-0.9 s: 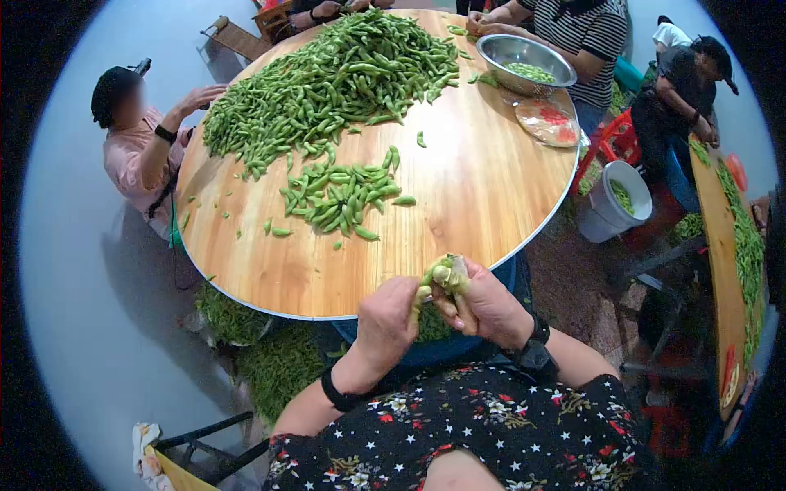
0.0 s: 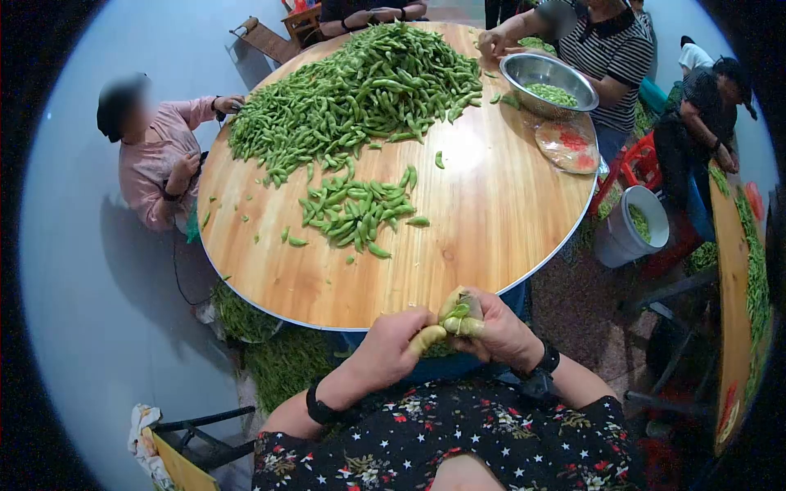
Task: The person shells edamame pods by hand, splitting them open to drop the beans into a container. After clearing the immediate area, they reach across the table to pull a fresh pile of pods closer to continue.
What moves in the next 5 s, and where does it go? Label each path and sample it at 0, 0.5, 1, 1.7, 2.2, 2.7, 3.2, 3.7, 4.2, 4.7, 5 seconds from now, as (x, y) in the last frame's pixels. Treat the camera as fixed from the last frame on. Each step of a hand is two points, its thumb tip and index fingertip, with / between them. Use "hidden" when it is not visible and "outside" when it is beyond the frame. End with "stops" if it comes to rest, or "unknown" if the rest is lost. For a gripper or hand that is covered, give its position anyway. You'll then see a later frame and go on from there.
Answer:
single green edamame pod: (457, 314) (440, 320) (441, 339) hidden hidden hidden hidden hidden hidden hidden hidden
large bunch of green edamame pods: (378, 98) (378, 98) (378, 98) (378, 98) (387, 97) (388, 96) (385, 135) (386, 153) (388, 178) (377, 191) (375, 179)
left hand: (440, 333)/(435, 332) (427, 342)/(422, 337) (425, 356)/(421, 353) (321, 282)/(322, 259) (336, 84)/(323, 80) (374, 63)/(361, 58) (369, 167)/(372, 135) (361, 83)/(352, 78) (380, 174)/(373, 154) (313, 138)/(311, 126) (306, 156)/(309, 157)
right hand: (450, 322)/(448, 318) (432, 330)/(430, 327) (433, 351)/(430, 346) (470, 149)/(462, 143) (452, 79)/(457, 70) (412, 58)/(411, 50) (413, 122)/(402, 119) (407, 66)/(404, 58) (419, 144)/(409, 136) (396, 115)/(382, 105) (410, 113)/(396, 110)

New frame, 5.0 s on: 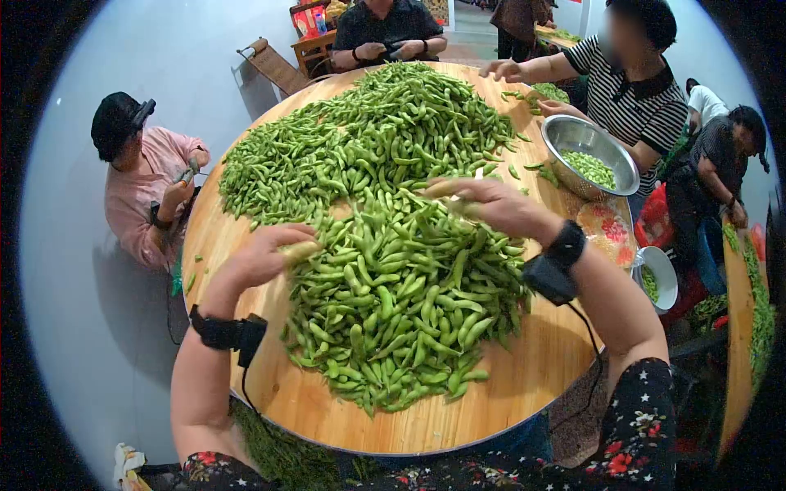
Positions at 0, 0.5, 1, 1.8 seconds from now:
left hand: (311, 248)/(314, 243) (356, 205)/(350, 192) (361, 220)/(364, 211) (332, 227)/(336, 210)
right hand: (451, 207)/(431, 198) (478, 198)/(469, 182) (436, 209)/(421, 205) (417, 208)/(402, 202)

